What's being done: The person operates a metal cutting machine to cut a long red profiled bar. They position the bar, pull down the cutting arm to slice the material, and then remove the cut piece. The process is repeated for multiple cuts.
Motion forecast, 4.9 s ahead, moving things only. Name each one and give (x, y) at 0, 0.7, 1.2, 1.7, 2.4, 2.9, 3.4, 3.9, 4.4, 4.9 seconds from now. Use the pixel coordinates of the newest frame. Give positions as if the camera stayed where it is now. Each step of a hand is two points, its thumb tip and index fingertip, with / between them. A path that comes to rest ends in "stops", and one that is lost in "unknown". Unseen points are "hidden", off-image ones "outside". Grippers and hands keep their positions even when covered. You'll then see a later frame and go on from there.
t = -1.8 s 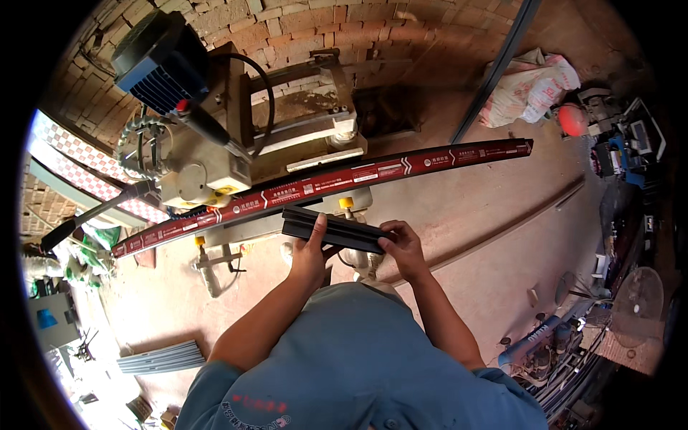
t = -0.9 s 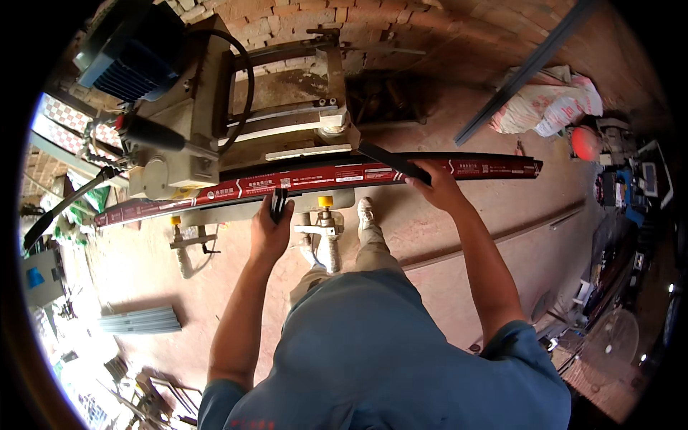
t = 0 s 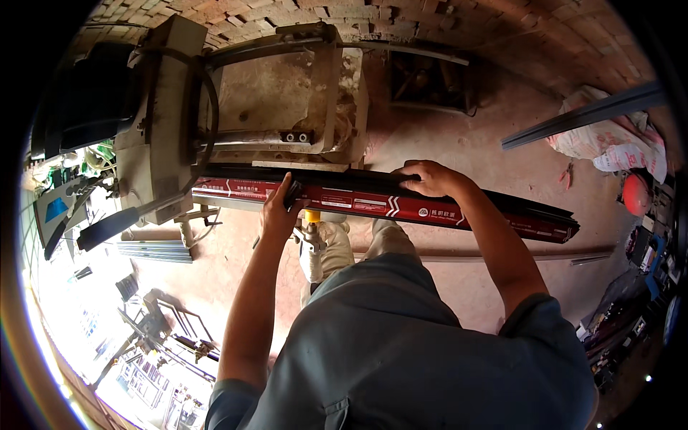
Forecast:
short black profile piece: (385, 176) (415, 167) (407, 177) (377, 171) (366, 174) (363, 173) (355, 174) (360, 166) (372, 174) (368, 176)
right hand: (401, 186)/(398, 174) (411, 168)/(402, 145) (412, 179)/(407, 168) (390, 181)/(388, 164) (385, 179)/(379, 173) (386, 180)/(377, 173) (367, 177)/(372, 172) (351, 176)/(367, 163) (368, 179)/(379, 170) (376, 183)/(376, 161)

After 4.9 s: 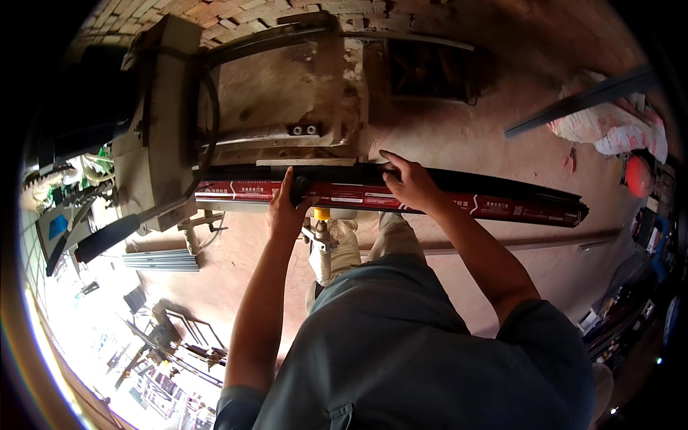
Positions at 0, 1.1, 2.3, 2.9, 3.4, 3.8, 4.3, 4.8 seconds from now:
long red profiled bar: (267, 190) (283, 196) (260, 187) (253, 162) (253, 162) (253, 162) (268, 165) (271, 171)
short black profile piece: (299, 189) (279, 197) (288, 214) (256, 267) (228, 286) (204, 273) (154, 194) (169, 170)
left hand: (318, 199)/(290, 167) (302, 203)/(271, 175) (315, 196)/(256, 195) (237, 246)/(249, 242) (216, 291)/(218, 280) (198, 279)/(199, 270) (152, 197)/(152, 193) (162, 171)/(164, 164)
right hand: (385, 176)/(383, 153) (384, 215)/(391, 174) (384, 207)/(379, 171) (291, 280)/(296, 243) (253, 290)/(247, 281) (225, 272)/(213, 264) (287, 233)/(291, 220) (288, 259)/(295, 247)

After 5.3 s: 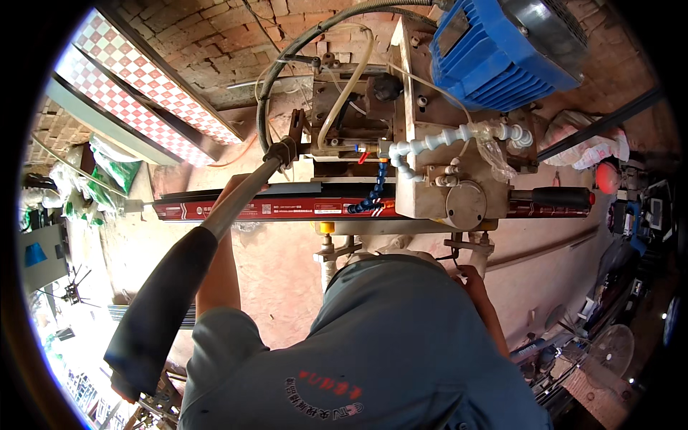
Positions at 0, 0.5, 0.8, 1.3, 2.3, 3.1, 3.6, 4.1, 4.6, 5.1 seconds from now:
short black profile piece: (282, 188) (279, 187) (286, 186) (296, 187) (290, 188) (292, 189) (294, 189) (301, 188) (311, 187) (331, 187)
left hand: (260, 187)/(260, 183) (256, 188)/(255, 182) (266, 184)/(266, 176) (275, 193)/(275, 179) (256, 197)/(259, 186) (263, 189)/(269, 181) (266, 186)/(270, 181) (287, 188)/(289, 181) (291, 188)/(285, 186) (317, 189)/(311, 175)
right hand: (454, 278)/(459, 267) (452, 284)/(457, 274) (453, 288)/(457, 279) (453, 292)/(456, 286) (452, 296)/(455, 289) (451, 295)/(455, 289) (452, 296)/(455, 291) (450, 295)/(454, 289) stops

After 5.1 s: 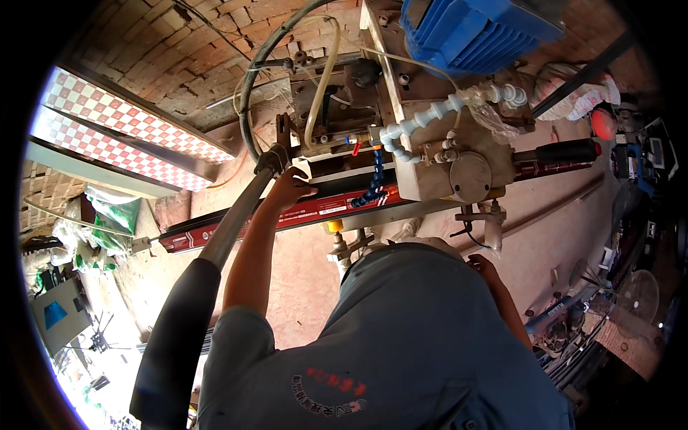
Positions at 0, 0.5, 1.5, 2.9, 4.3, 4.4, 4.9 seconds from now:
left hand: (314, 191)/(305, 179) (319, 188)/(301, 169) (315, 184)/(291, 175) (308, 184)/(291, 165) (310, 187)/(303, 167) stops
right hand: (467, 264)/(469, 258) (464, 260)/(465, 254) (430, 193)/(423, 195) (424, 194)/(425, 208) (401, 197)/(395, 211) (401, 197)/(394, 209) (401, 198)/(393, 203)

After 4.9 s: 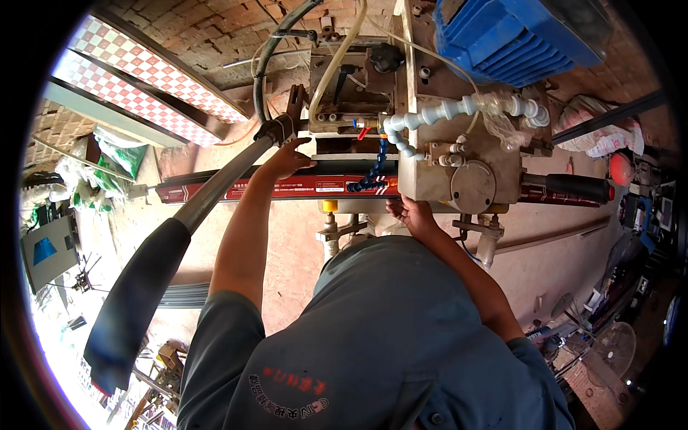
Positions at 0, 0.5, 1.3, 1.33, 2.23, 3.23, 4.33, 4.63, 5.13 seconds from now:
long red profiled bar: (391, 186) (390, 186) (415, 187) (416, 185) (417, 180) (417, 178) (421, 183) (416, 180) (413, 182)
cutting machine head with blue motor and handle: (464, 157) (464, 157) (464, 157) (464, 157) (479, 179) (476, 185) (454, 156) stops
left hand: (315, 164)/(309, 141) (329, 165)/(313, 146) (366, 192)/(354, 150) (365, 192)/(352, 151) (364, 188)/(358, 142) (365, 183)/(359, 142) (365, 182)/(353, 149) (360, 183)/(344, 153) (359, 186)/(344, 154)
right hand: (403, 192)/(393, 195) (401, 189)/(392, 194) (397, 191)/(391, 203) (402, 195)/(398, 207) (588, 139)/(583, 159) (592, 146)/(590, 170) (448, 197)/(471, 170) (435, 192)/(446, 157) (425, 194)/(431, 156)

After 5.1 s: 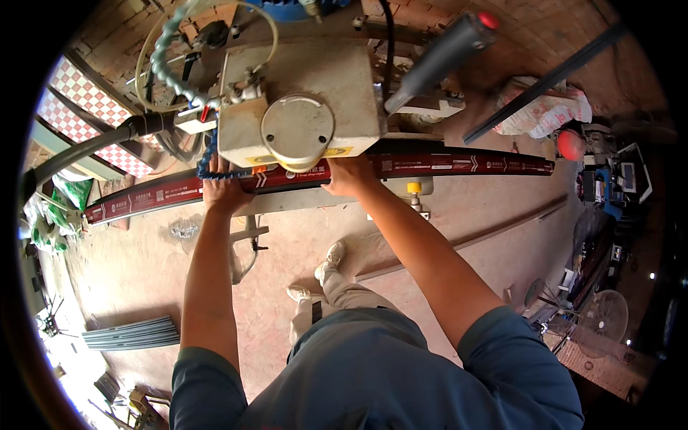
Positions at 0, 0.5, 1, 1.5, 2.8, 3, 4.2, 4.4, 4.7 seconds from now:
long red profiled bar: (310, 173) (304, 168) (322, 157) (335, 150) (338, 146) (341, 147) (340, 151) (336, 151) (328, 155)
left hand: (254, 186)/(233, 153) (246, 190)/(224, 155) (220, 243)/(211, 231) (230, 214)/(221, 188) (232, 206)/(225, 176) (235, 195)/(226, 169) (224, 200)/(221, 181) (218, 216)/(211, 203) (240, 289)/(239, 283)
right hand: (326, 185)/(326, 142) (333, 176)/(332, 136) (341, 169)/(339, 130) (348, 166)/(345, 130) (350, 162)/(346, 131) (349, 161)/(345, 132) (349, 167)/(342, 130) (347, 167)/(342, 130) (340, 169)/(336, 131)

